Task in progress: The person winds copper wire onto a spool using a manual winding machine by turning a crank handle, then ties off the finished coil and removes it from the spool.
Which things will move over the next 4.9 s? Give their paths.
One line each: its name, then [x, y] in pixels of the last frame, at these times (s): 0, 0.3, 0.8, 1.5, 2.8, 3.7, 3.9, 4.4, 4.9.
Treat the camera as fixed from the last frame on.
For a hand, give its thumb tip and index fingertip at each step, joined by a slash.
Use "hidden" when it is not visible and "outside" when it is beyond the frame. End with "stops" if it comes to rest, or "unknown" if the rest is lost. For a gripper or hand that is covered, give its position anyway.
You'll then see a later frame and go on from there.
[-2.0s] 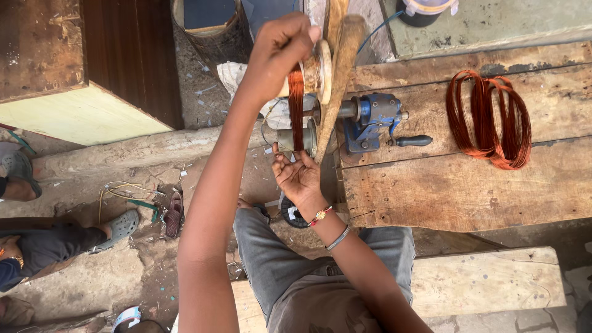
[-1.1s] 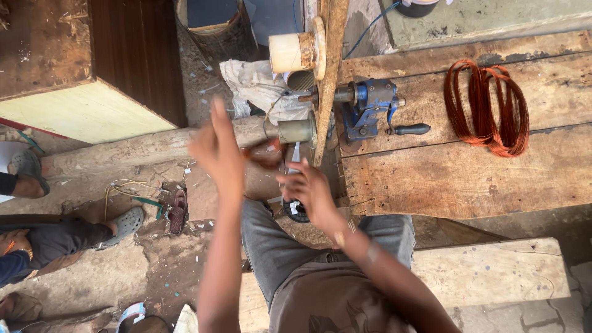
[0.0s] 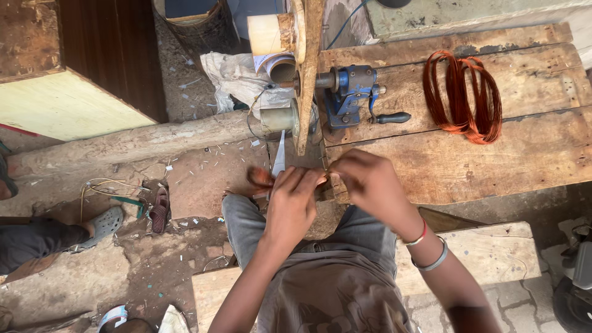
copper wire coil: [282, 181] [329, 195] [323, 189] [294, 178] [472, 128] [464, 83] stops
blue crank with black handle: [388, 117] [388, 117] [388, 117] [388, 117] [388, 117] [388, 114] [388, 118] [395, 119] [417, 91]
wooden winding arm with two spools: [307, 74] [307, 74] [307, 74] [307, 74] [307, 74] [306, 80] [310, 89] [307, 84] [311, 77]
left hand: [307, 188]/[320, 170] [327, 167]/[328, 164] [314, 167]/[322, 158] [310, 185]/[326, 180] [290, 166]/[287, 144] [284, 149]/[298, 153] [291, 182]/[304, 192] [292, 187]/[305, 201] [292, 189]/[305, 204]
right hand: [340, 177]/[333, 168] [334, 159]/[340, 165] [338, 165]/[329, 158] [333, 173]/[330, 179] [488, 159]/[476, 162] [373, 107]/[376, 111] [375, 112]/[379, 121] [386, 110]/[395, 129] [429, 45]/[428, 74]

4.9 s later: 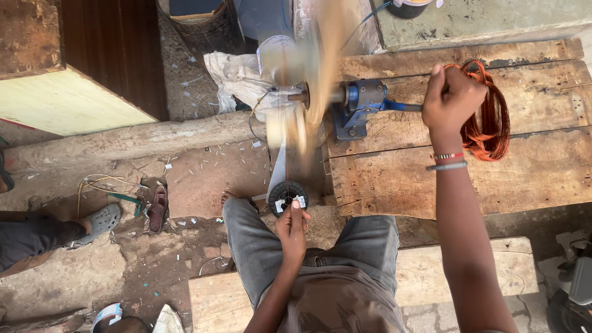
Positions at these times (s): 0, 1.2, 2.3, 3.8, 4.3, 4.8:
blue crank with black handle: [426, 107] [390, 108] [423, 69] [417, 138] [417, 59] [391, 83]
copper wire strand wound into loops: [285, 153] [283, 109] [283, 104] [281, 94] [280, 92] [283, 97]
right hand: [441, 64]/[439, 92] [386, 113]/[381, 113] [432, 69]/[431, 47] [428, 135]/[422, 130] [425, 70]/[422, 50] [388, 89]/[384, 71]

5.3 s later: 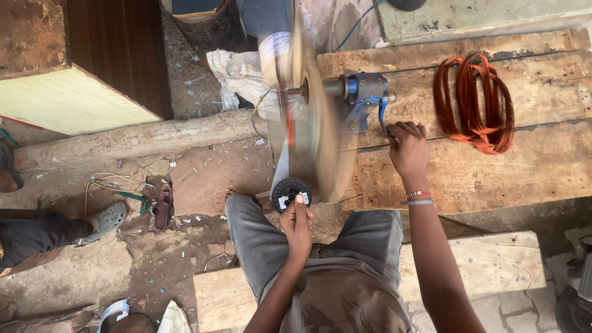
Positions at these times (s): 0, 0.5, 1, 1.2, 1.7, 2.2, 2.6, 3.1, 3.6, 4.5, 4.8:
blue crank with black handle: [391, 133] [423, 120] [414, 50] [401, 51] [384, 111] [401, 144] [427, 100] [405, 46] [387, 103] [424, 117] [427, 70]
wooden winding arm with two spools: [316, 100] [315, 92] [318, 98] [318, 100] [316, 99] [312, 90] [313, 89] [316, 87] [315, 92] [311, 92] [317, 87]
copper wire strand wound into loops: [287, 106] [287, 92] [290, 106] [288, 106] [289, 104] [280, 86] [280, 85] [288, 78] [280, 86] [281, 89] [285, 83]
right hand: [393, 137]/[389, 133] [436, 121]/[429, 108] [419, 51]/[417, 35] [394, 65]/[401, 38] [378, 114]/[380, 111] [411, 144]/[404, 137] [440, 99]/[432, 88] [412, 67]/[410, 33] [381, 112]/[382, 110] [438, 113]/[432, 106] [432, 66]/[431, 54]

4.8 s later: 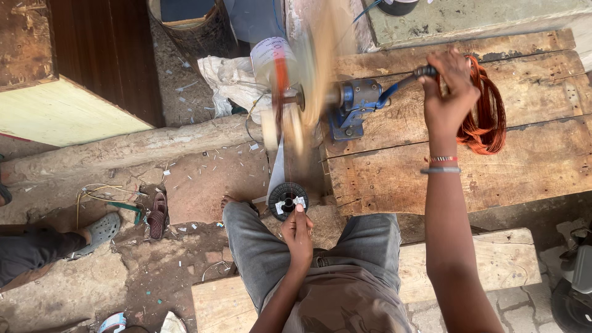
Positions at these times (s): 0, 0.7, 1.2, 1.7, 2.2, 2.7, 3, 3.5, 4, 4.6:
blue crank with black handle: [422, 72] [385, 84] [381, 125] [379, 125] [380, 128] [380, 125] [380, 125] [384, 127] [387, 131] [399, 138]
wooden winding arm with two spools: [313, 91] [312, 96] [309, 104] [309, 108] [309, 113] [310, 112] [313, 114] [317, 112] [309, 100] [310, 97]
copper wire strand wound into loops: [280, 87] [287, 94] [278, 104] [279, 113] [279, 113] [279, 113] [281, 112] [285, 112] [278, 99] [277, 96]
left hand: [299, 209]/[309, 227] [294, 208]/[301, 231] [291, 180]/[294, 204] [307, 220]/[289, 195] [299, 232]/[307, 231] [313, 193]/[296, 165] [313, 187]/[297, 161] [305, 175]/[297, 151] [299, 208]/[314, 218] [295, 208]/[311, 222]
right hand: [427, 68]/[426, 56] [388, 94]/[379, 75] [379, 132]/[379, 117] [377, 132]/[377, 116] [378, 136]/[378, 122] [382, 133]/[377, 122] [380, 133]/[380, 121] [374, 122]/[373, 126] [374, 126]/[376, 133] [385, 131]/[394, 146]

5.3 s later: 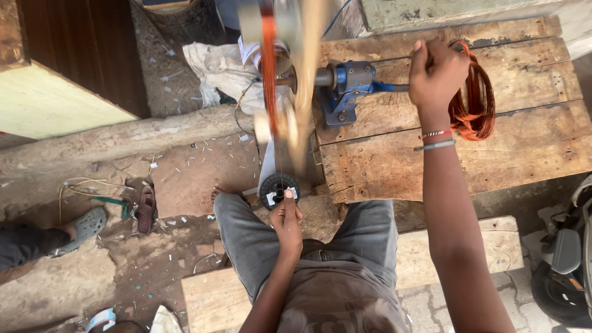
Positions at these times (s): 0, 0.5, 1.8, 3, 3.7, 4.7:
blue crank with black handle: [410, 87] [402, 53] [374, 105] [415, 60] [375, 62] [406, 124]
wooden winding arm with two spools: [303, 80] [307, 75] [306, 92] [311, 87] [310, 84] [306, 79]
copper wire strand wound into loops: [269, 74] [276, 74] [275, 97] [278, 90] [278, 77] [276, 75]
right hand: [422, 36]/[422, 65] [413, 14]/[409, 20] [369, 121]/[373, 98] [428, 59]/[419, 40] [390, 72]/[372, 46] [413, 117]/[409, 116]

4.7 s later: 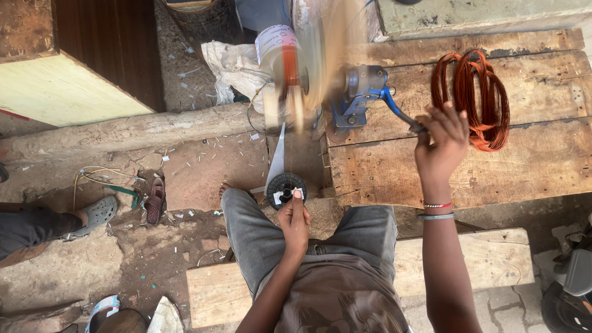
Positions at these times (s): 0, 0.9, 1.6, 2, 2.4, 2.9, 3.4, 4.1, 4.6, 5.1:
blue crank with black handle: [416, 127] [397, 50] [387, 132] [414, 128] [428, 65] [395, 52] [384, 115] [427, 105] [412, 39] [391, 97]
wooden winding arm with two spools: [319, 79] [316, 91] [324, 98] [323, 83] [324, 92] [319, 100] [314, 88] [316, 93] [317, 96] [316, 90]
copper wire strand wound into loops: [290, 72] [285, 93] [293, 99] [292, 79] [293, 95] [295, 104] [283, 80] [285, 93] [293, 106] [285, 87]
right hand: [424, 119]/[420, 118] [403, 53]/[399, 34] [388, 132]/[388, 128] [417, 120]/[416, 120] [434, 61]/[431, 46] [393, 64]/[396, 38] [378, 113]/[378, 113] [447, 104]/[438, 93] [414, 43]/[413, 32] [391, 100]/[390, 88]

